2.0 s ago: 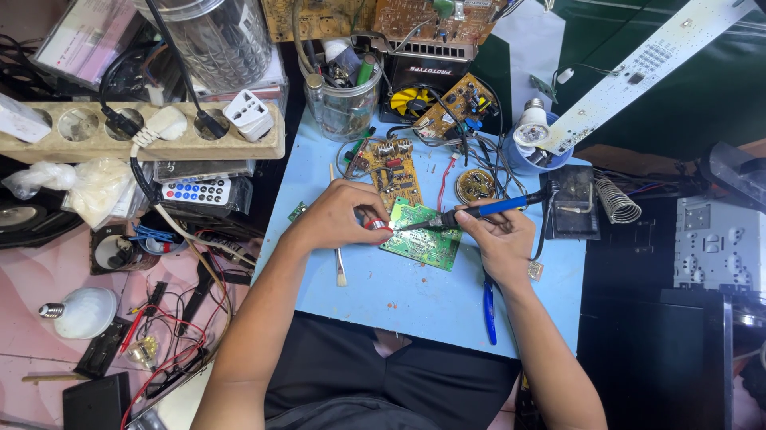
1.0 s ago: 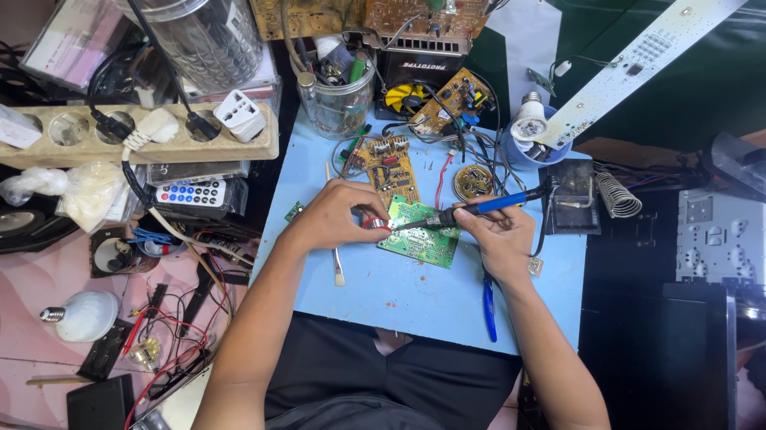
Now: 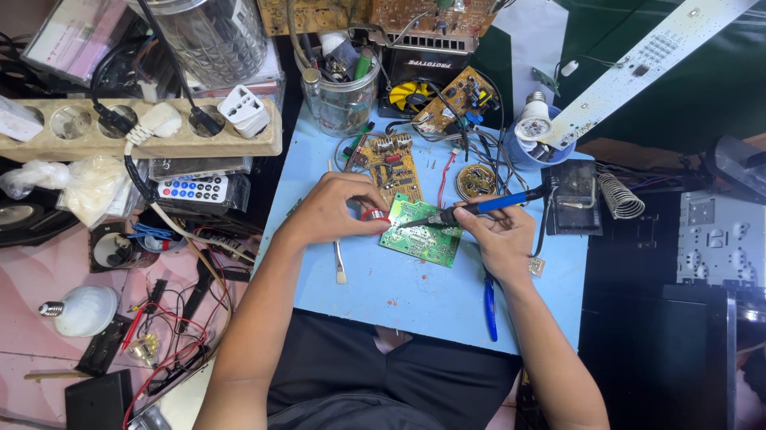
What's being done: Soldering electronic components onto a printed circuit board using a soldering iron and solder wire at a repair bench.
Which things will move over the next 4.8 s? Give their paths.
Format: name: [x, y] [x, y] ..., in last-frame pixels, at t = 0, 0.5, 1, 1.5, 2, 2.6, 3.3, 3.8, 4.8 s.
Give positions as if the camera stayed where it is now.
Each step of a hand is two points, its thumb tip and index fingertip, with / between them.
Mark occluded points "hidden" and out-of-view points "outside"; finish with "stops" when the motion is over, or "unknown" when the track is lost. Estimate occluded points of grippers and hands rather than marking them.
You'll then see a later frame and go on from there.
blue soldering iron: [476, 208] [476, 208] [479, 208] [482, 207] [494, 203] [494, 203] [494, 203] [494, 202] [515, 233]
red solder wire spool: [373, 216] [375, 217] [376, 217] [376, 212] [385, 191] [393, 214] [389, 196] [388, 190] [393, 185]
left hand: [387, 225]/[387, 212] [387, 226]/[388, 213] [387, 225]/[388, 213] [389, 222]/[392, 209] [382, 196]/[390, 179] [390, 221]/[401, 206] [384, 204]/[385, 200] [385, 201]/[375, 197] [388, 196]/[379, 195]
right hand: [458, 211]/[470, 200] [457, 212]/[469, 200] [458, 212]/[471, 200] [461, 211]/[474, 199] [478, 202]/[490, 192] [478, 202]/[490, 194] [479, 202]/[490, 194] [479, 202]/[490, 194] [492, 220]/[505, 221]

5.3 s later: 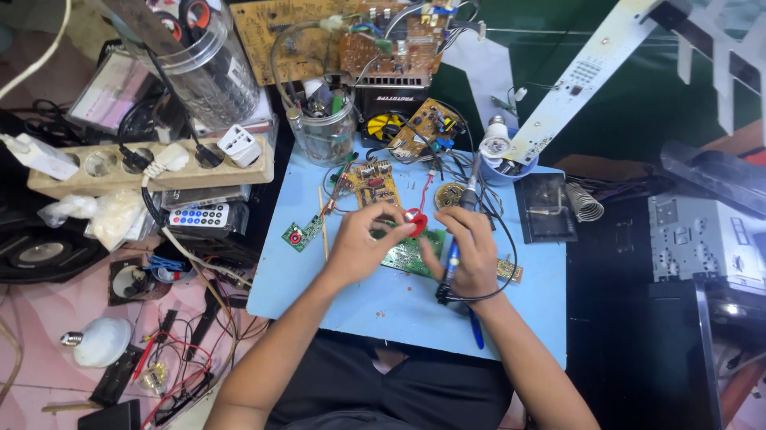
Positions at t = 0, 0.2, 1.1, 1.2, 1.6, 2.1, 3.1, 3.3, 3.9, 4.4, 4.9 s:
blue soldering iron: [458, 236] [453, 234] [466, 239] [465, 239] [460, 242] [450, 240] [439, 244] [441, 244] [454, 243] [474, 231] [493, 221]
red solder wire spool: [414, 222] [425, 224] [433, 225] [432, 224] [429, 227] [418, 240] [403, 242] [405, 246] [422, 241] [440, 228] [374, 195]
left hand: [413, 225]/[404, 229] [425, 230]/[415, 232] [424, 226]/[418, 227] [425, 225]/[420, 227] [411, 227]/[413, 227] [412, 231]/[414, 231] [406, 225]/[406, 221] [410, 224]/[409, 222] [412, 208]/[411, 202] [442, 238]/[426, 215] [373, 202]/[369, 183]
right hand: [424, 235]/[434, 215] [422, 234]/[427, 212] [425, 235]/[445, 210] [425, 235]/[443, 210] [423, 235]/[432, 218] [413, 244]/[420, 225] [400, 247]/[413, 229] [396, 255]/[415, 234] [410, 246]/[429, 231] [434, 229]/[451, 220] [479, 210]/[486, 210]

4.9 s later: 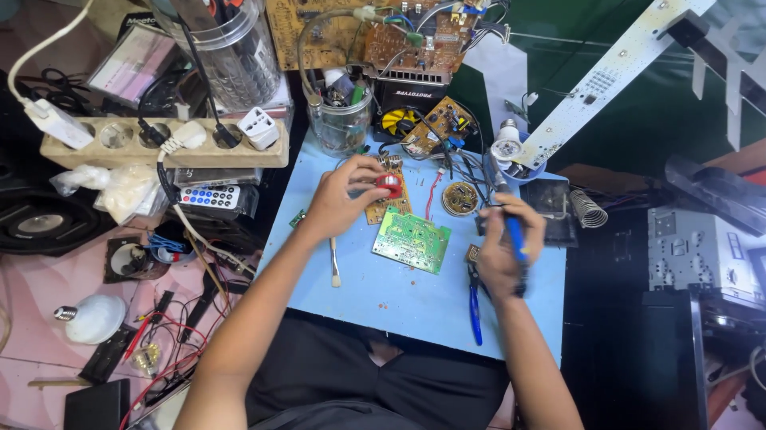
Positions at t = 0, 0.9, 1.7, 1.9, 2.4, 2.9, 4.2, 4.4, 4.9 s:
blue soldering iron: [510, 220] [538, 205] [525, 199] [516, 198] [499, 201] [489, 207] [482, 207] stops
red solder wire spool: [389, 185] [381, 197] [374, 192] [374, 194] [372, 206] [379, 210] [383, 200] stops
left hand: [388, 193]/[385, 174] [378, 192]/[387, 187] [376, 197]/[384, 189] [376, 196]/[383, 196] [382, 210]/[385, 205] [388, 212]/[390, 211] [387, 203]/[392, 204] stops
right hand: [496, 208]/[503, 208] [540, 198]/[547, 198] [502, 196]/[524, 186] [496, 196]/[517, 186] [482, 200]/[494, 192] [477, 203]/[487, 198] [473, 201]/[482, 196] stops

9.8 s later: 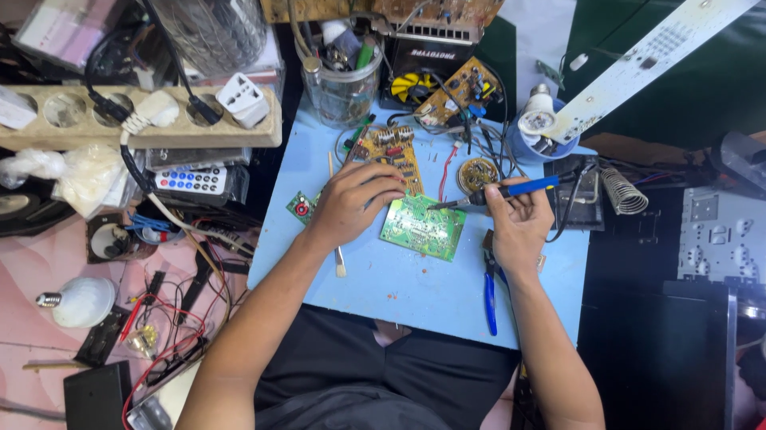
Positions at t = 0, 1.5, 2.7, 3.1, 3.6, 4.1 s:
red solder wire spool: [395, 186] [391, 184] [410, 207] stops
left hand: [401, 190]/[405, 191] [399, 190]/[403, 179] [420, 209]/[424, 201] stops

